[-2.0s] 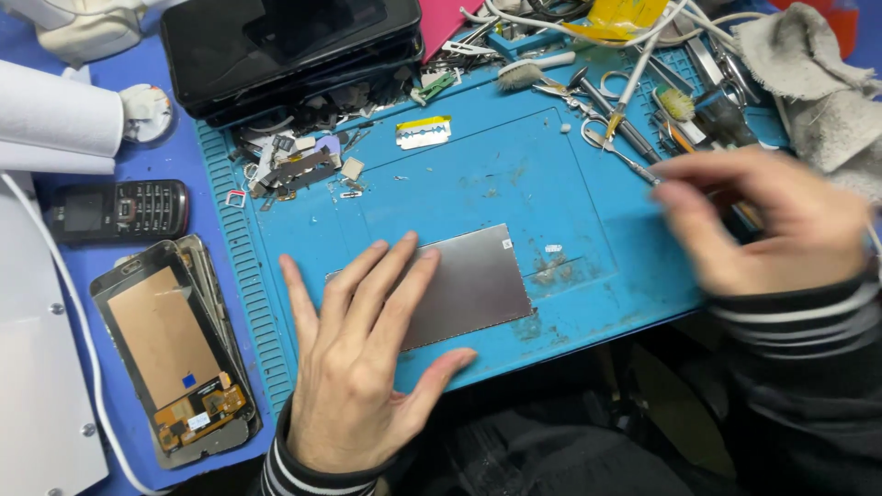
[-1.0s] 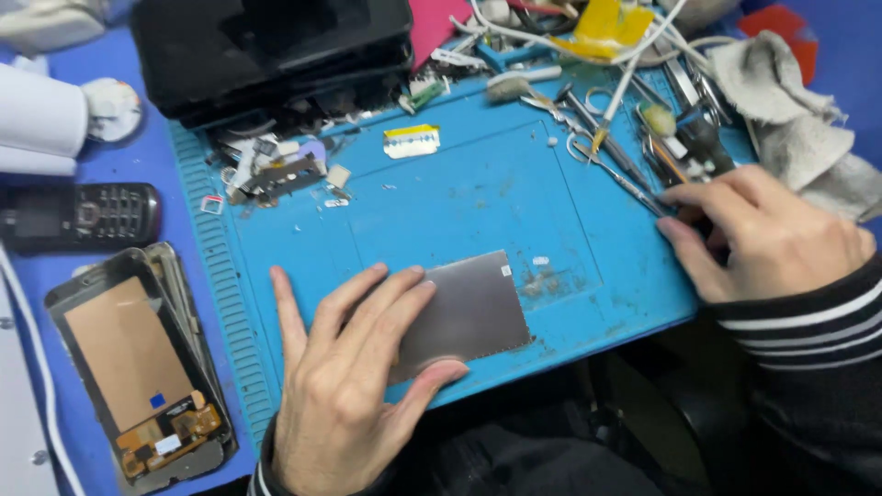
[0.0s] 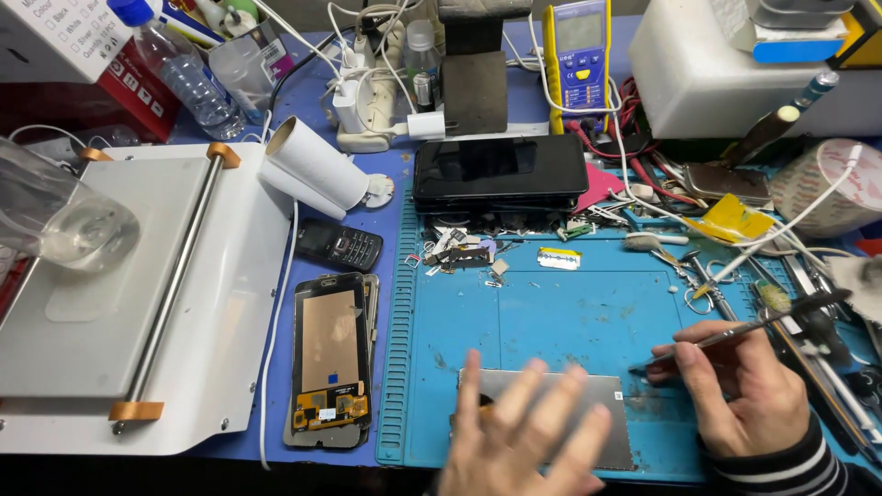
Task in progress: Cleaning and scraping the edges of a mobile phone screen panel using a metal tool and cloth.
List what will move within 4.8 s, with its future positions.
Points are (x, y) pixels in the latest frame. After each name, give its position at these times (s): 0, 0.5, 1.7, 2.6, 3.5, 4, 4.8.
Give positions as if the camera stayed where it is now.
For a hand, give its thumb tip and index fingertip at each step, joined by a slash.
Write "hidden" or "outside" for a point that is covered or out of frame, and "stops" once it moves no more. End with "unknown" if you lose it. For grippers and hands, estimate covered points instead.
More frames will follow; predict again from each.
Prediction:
grey phone screen panel with orange flex cable: (546, 419) (548, 408) (546, 413) (545, 405) stops
thin metal scraping spatula: (741, 331) (660, 308) (595, 323) (573, 312) (559, 305) (559, 311) (554, 297)
left hand: (606, 453)/(603, 409) (607, 414)/(616, 383) (609, 400)/(608, 388) (601, 398)/(606, 379) (599, 397)/(603, 378) (601, 407)/(603, 378) (599, 400)/(603, 377)
right hand: (682, 359)/(686, 339) (675, 368)/(706, 348) (684, 400)/(684, 394) (667, 390)/(675, 372) (657, 380)/(674, 359) (639, 382)/(661, 363) (643, 375)/(667, 350)

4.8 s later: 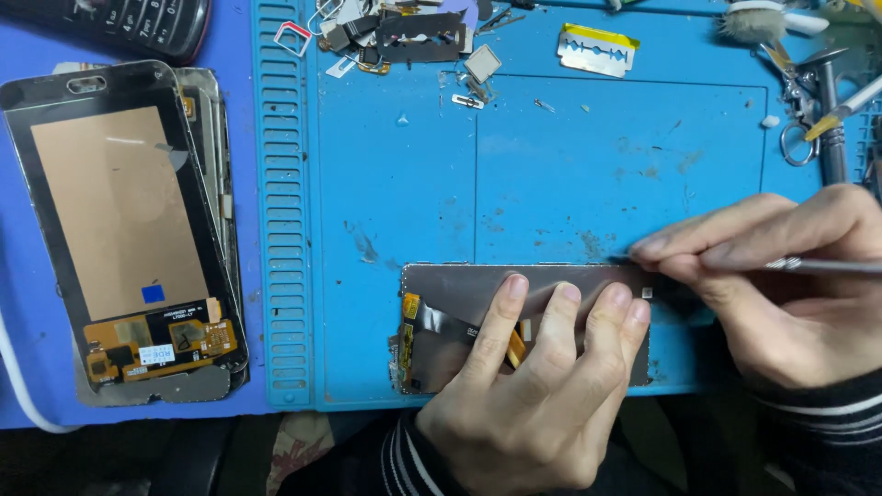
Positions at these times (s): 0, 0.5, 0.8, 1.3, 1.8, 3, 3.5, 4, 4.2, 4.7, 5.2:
grey phone screen panel with orange flex cable: (525, 328) (524, 329) (524, 326) (525, 328) (521, 324) (527, 325) (527, 326) (528, 333) (559, 368) (550, 362) (589, 444)
thin metal scraping spatula: (783, 263) (776, 280) (773, 309) (788, 279) (759, 287) (787, 269) (776, 280) (777, 245) (778, 231) (731, 281) (715, 276)
left hand: (615, 324)/(637, 295) (618, 331)/(637, 296) (618, 339)/(640, 296) (621, 340)/(640, 304) (612, 320)/(633, 290) (617, 320)/(640, 294) (619, 326)/(642, 296) (625, 348)/(653, 313) (692, 451)/(665, 319) (628, 403)/(583, 279) outside/(612, 369)
right hand: (676, 270)/(742, 245) (666, 281)/(736, 259) (658, 293)/(704, 280) (668, 268)/(748, 258) (655, 276)/(720, 250) (668, 253)/(749, 249) (664, 260)/(737, 258) outside/(822, 245) (718, 242)/(696, 235) (651, 314)/(655, 281) (648, 310)/(643, 308)

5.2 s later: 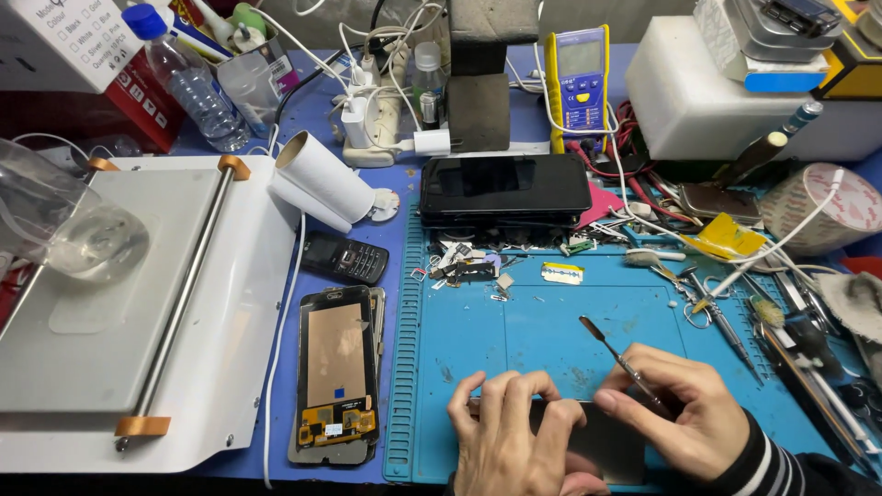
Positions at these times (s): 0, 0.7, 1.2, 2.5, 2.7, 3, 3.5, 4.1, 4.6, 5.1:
grey phone screen panel with orange flex cable: (557, 440) (560, 440) (567, 441) (570, 427) (569, 425) (567, 424) (568, 433) (567, 433) (570, 434) (550, 416)
thin metal scraping spatula: (635, 378) (656, 364) (674, 361) (657, 347) (656, 347) (707, 361) (646, 381) (627, 377) (628, 370) (743, 383)
left hand: (617, 470)/(575, 417) (606, 452)/(586, 441) (600, 448)/(589, 444) (599, 430)/(597, 425) (598, 428)/(596, 420) (598, 428)/(594, 417) (600, 433)/(601, 426) (604, 438)/(601, 430) (603, 435)/(602, 426) (617, 453)/(585, 406)
right hand: (607, 403)/(607, 405) (627, 407)/(629, 411) (651, 398)/(643, 400) (636, 354)/(648, 337) (644, 357)/(640, 335) (674, 371)/(673, 358) (646, 417)/(652, 427) (626, 412)/(624, 417) (631, 399)/(623, 408) (751, 342)/(727, 343)

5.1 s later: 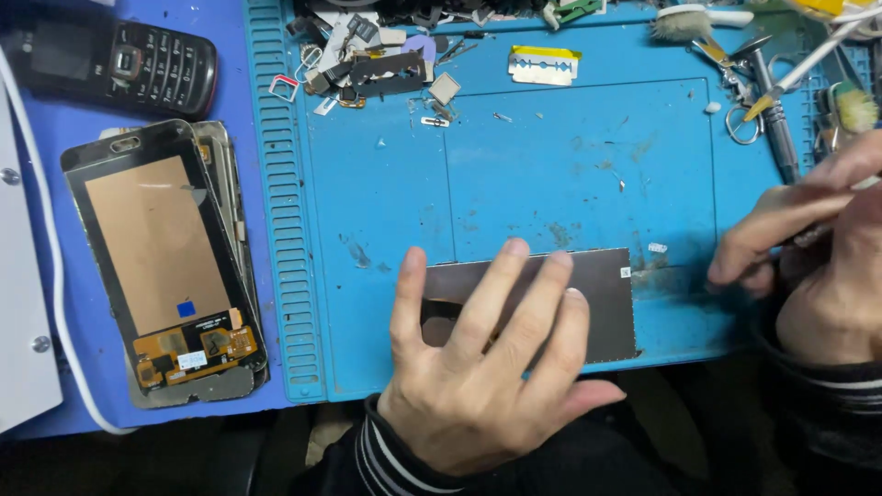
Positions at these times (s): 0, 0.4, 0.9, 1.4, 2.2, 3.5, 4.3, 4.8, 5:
grey phone screen panel with orange flex cable: (518, 313) (508, 311) (512, 312) (512, 312) (507, 310) (515, 308) (517, 314) (512, 292) (512, 293)
thin metal scraping spatula: (813, 233) (740, 221) (734, 226) (728, 222) (717, 223) (727, 220) (748, 213) (770, 203) (762, 202)
left hand: (623, 371)/(574, 293) (560, 302)/(577, 294) (563, 302)/(570, 304) (567, 296)/(572, 301) (558, 299)/(572, 298) (572, 303)/(582, 295) (560, 302)/(594, 301) (570, 291)/(589, 282) unknown
right hand: (871, 171)/(800, 167) (660, 232)/(707, 207) (666, 243)/(678, 219) (661, 241)/(682, 213) (642, 250)/(679, 216) (644, 236)/(689, 217) (638, 245)/(672, 238) (630, 232)/(673, 236) (632, 235)/(668, 234)

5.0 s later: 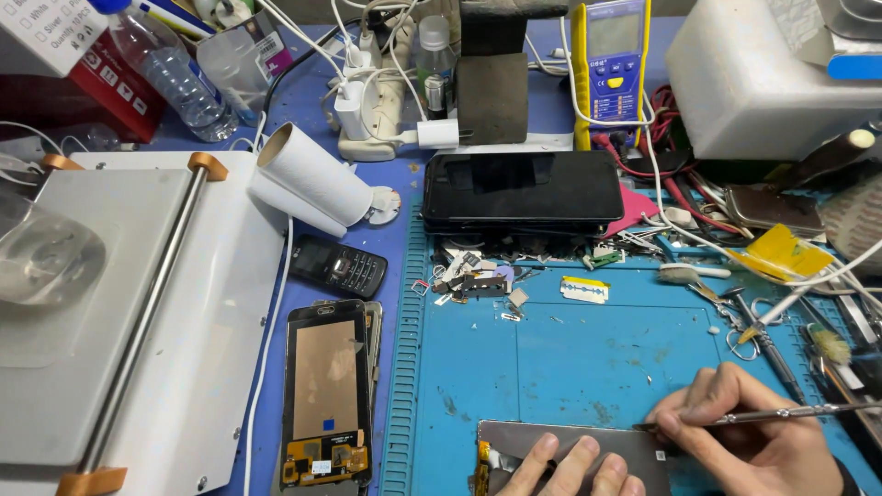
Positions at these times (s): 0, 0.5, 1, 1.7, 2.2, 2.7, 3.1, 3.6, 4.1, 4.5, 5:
thin metal scraping spatula: (772, 415) (775, 413) (773, 420) (769, 430) (772, 433) (757, 427) (738, 426) (739, 419) (728, 419) stops
right hand: (673, 430)/(701, 432) (674, 431)/(705, 432) (676, 433)/(704, 433) (670, 443)/(698, 444) (671, 445)/(700, 446) (667, 441)/(697, 433) (679, 433)/(709, 425) (681, 423)/(709, 407) (669, 426)/(702, 416) stops

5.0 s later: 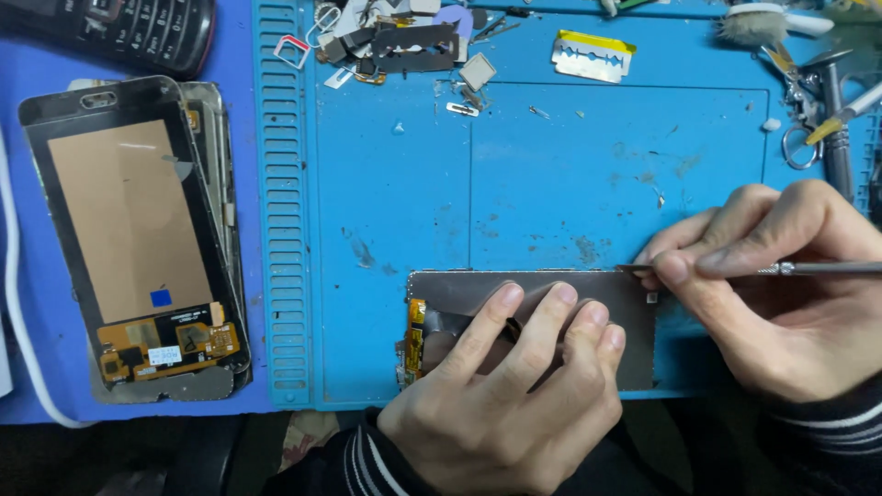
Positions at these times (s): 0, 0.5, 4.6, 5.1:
thin metal scraping spatula: (784, 269) (775, 268) (827, 209) (782, 237)
right hand: (670, 268)/(736, 260) (669, 276)/(729, 262) (647, 263)/(695, 215) (645, 266)/(682, 227)

